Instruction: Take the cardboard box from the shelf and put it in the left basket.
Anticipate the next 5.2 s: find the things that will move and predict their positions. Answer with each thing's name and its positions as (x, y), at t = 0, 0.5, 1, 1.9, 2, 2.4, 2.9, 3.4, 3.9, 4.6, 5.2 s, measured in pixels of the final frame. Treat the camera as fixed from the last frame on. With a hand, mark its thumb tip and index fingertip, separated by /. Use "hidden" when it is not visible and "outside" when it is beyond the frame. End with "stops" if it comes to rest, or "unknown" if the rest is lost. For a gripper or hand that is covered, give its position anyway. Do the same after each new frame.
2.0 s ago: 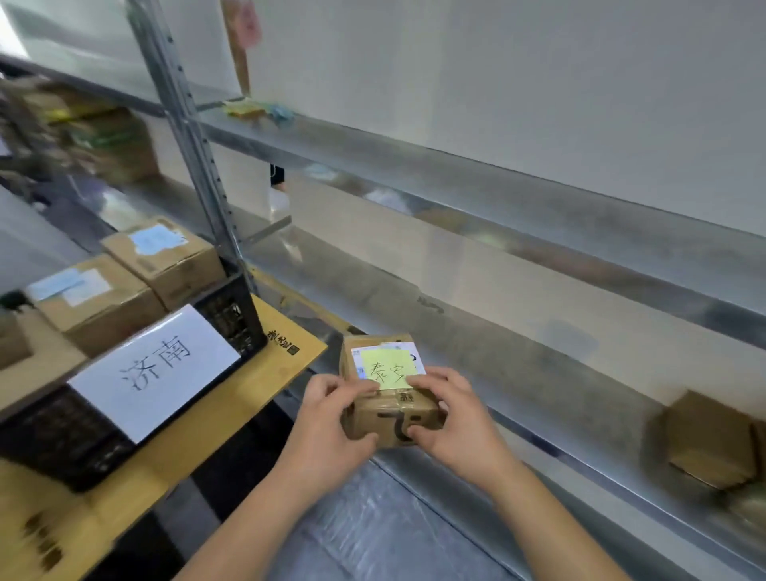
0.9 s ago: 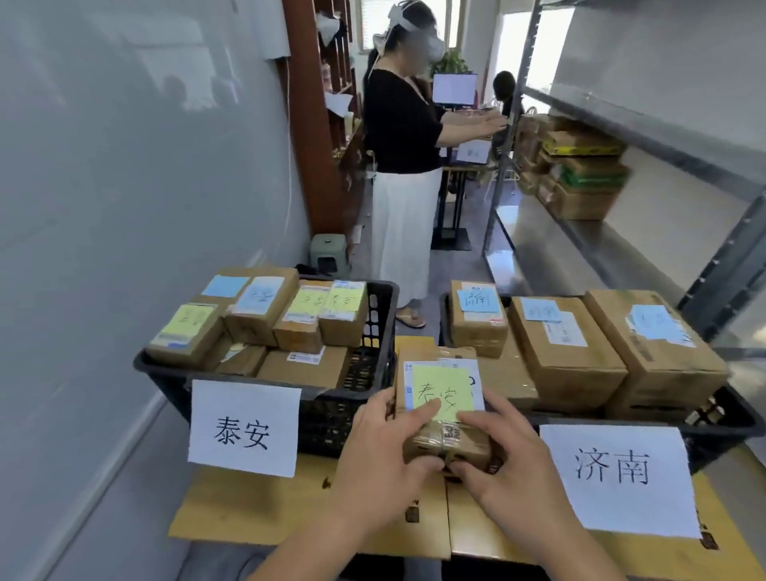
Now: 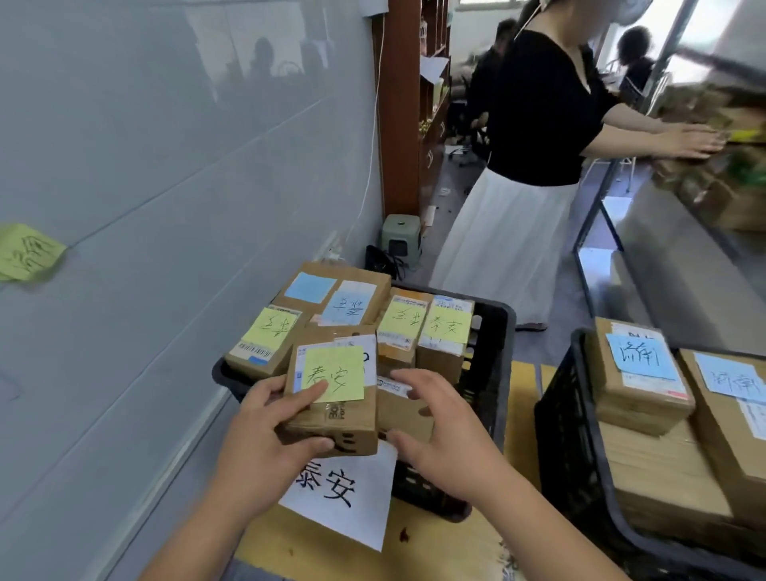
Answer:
squat brown box with yellow note: (333, 389) (318, 323) (394, 308) (398, 303) (398, 302) (401, 302) (398, 305) (418, 325) (460, 340) (453, 333) (453, 333)
narrow brown box with yellow note: (445, 335) (445, 335) (476, 329) (459, 324) (459, 325) (468, 324) (465, 324) (503, 292) (546, 296) (514, 316) (408, 301)
left hand: (331, 445)/(329, 387) (310, 376)/(309, 326) (383, 340)/(388, 299) (391, 330)/(393, 296) (389, 331)/(391, 293) (383, 335)/(387, 290) (381, 328)/(387, 299) (401, 352)/(408, 318) (444, 360)/(452, 329) (433, 362)/(432, 329) (347, 327)/(340, 295)
right hand: (390, 430)/(391, 371) (418, 354)/(424, 307) (451, 369)/(450, 324) (445, 352)/(443, 333) (447, 351)/(442, 327) (449, 351)/(447, 313) (449, 353)/(436, 318) (492, 304)/(484, 269) (534, 315)/(520, 279) (501, 337)/(489, 300) (392, 319)/(377, 285)

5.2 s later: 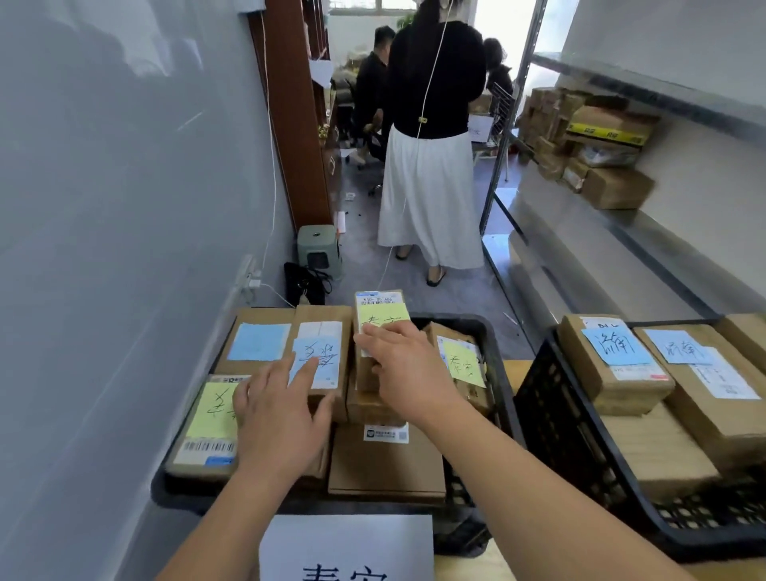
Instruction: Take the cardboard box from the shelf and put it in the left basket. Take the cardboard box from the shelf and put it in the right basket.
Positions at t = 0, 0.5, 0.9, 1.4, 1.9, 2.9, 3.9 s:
squat brown box with yellow note: (457, 365) (457, 365) (442, 360) (437, 359) (445, 362) (447, 370) (447, 370)
left hand: (332, 387)/(312, 349) (317, 399)/(298, 357) (317, 409)/(298, 368) (316, 418)/(297, 377) (316, 419)/(298, 380) (371, 429)/(356, 379) outside
right hand: (383, 364)/(355, 329) (417, 373)/(442, 312) (443, 399)/(436, 356) (435, 397)/(418, 351) (451, 400)/(433, 359) (434, 419)/(441, 370) outside

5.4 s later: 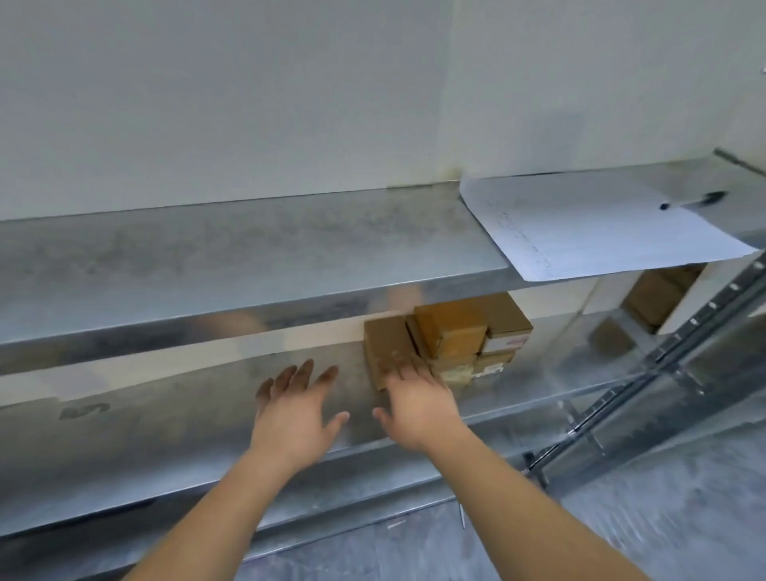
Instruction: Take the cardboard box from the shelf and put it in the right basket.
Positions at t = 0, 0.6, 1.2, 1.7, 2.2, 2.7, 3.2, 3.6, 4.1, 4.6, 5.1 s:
small brown box with blue note: (389, 347) (383, 357) (354, 434) (204, 515) outside hidden hidden hidden hidden hidden hidden
left hand: (348, 407)/(335, 359) (371, 389)/(346, 367) (357, 452)/(337, 405) (216, 566)/(143, 495) unknown
right hand: (375, 407)/(383, 365) (377, 399)/(377, 392) (349, 427)/(349, 404) (238, 534)/(206, 447) outside unknown

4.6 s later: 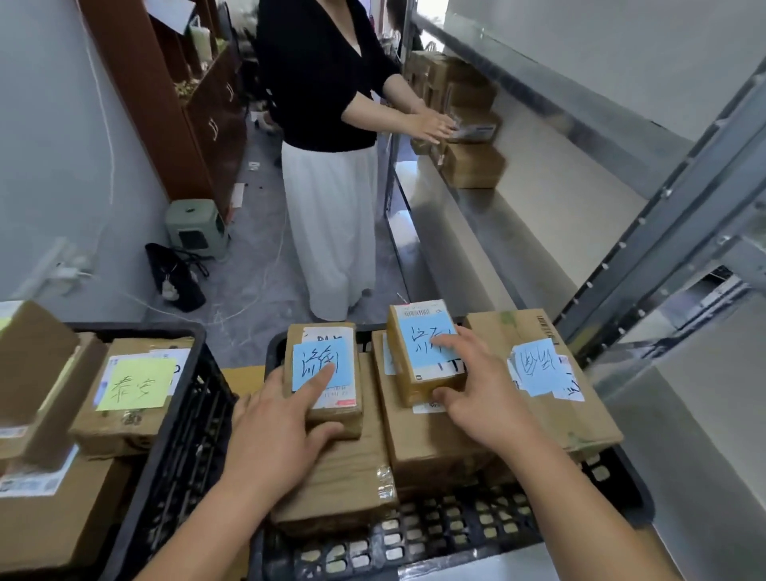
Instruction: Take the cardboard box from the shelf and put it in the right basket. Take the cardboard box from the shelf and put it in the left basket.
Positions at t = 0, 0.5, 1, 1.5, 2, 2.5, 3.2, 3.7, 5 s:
left hand: (345, 413)/(327, 353) (361, 436)/(319, 360) (400, 468)/(365, 375) (396, 578)/(387, 454) outside unknown
right hand: (439, 393)/(432, 342) (444, 414)/(456, 328) (468, 455)/(487, 366) (459, 568)/(503, 465) outside unknown

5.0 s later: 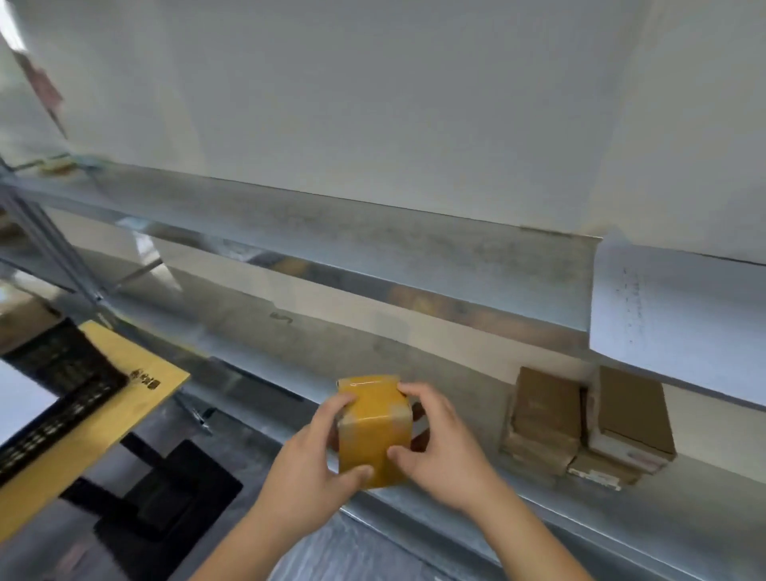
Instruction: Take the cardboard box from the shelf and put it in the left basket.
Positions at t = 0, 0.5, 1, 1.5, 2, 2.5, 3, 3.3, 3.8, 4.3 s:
orange-taped box with yellow note: (373, 429) (133, 493) outside outside outside outside outside outside outside outside
left hand: (377, 470)/(358, 397) (127, 552)/(72, 459) outside outside outside outside outside outside outside outside
right hand: (386, 448)/(393, 388) (165, 533)/(150, 438) outside outside outside outside outside outside outside outside

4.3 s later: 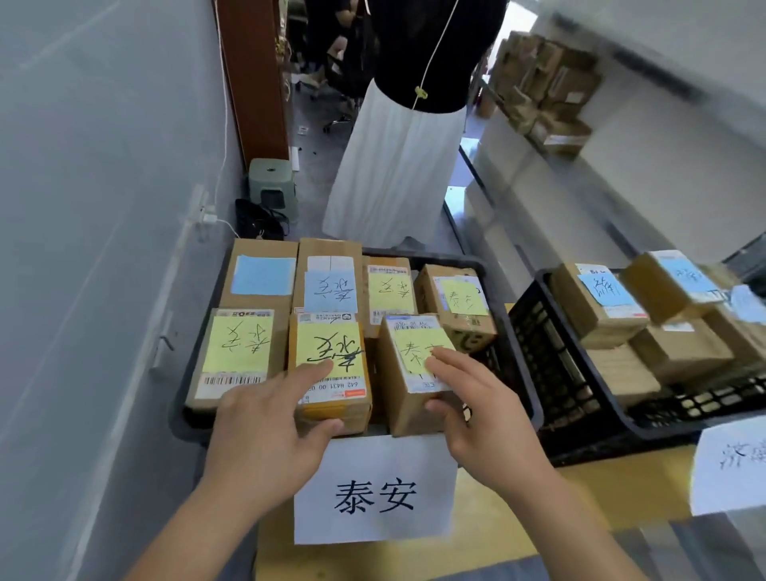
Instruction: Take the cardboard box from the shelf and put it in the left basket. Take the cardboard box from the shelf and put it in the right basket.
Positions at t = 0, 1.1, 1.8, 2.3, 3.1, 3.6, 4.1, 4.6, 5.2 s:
narrow brown box with yellow note: (415, 369) (397, 362) (394, 365) (379, 367) (384, 370) (384, 370) hidden hidden hidden
orange-taped box with yellow note: (330, 369) (332, 355) (333, 358) (321, 355) (320, 362) (320, 362) hidden hidden hidden
left hand: (344, 418)/(329, 357) (331, 390)/(324, 342) (353, 404)/(328, 377) (346, 389)/(339, 349) (366, 408)/(348, 362) (707, 562)/(650, 459) outside outside unknown
right hand: (436, 405)/(428, 361) (413, 404)/(404, 376) (391, 400)/(394, 376) (380, 389)/(386, 353) (421, 396)/(427, 351) (717, 551)/(714, 476) outside outside unknown

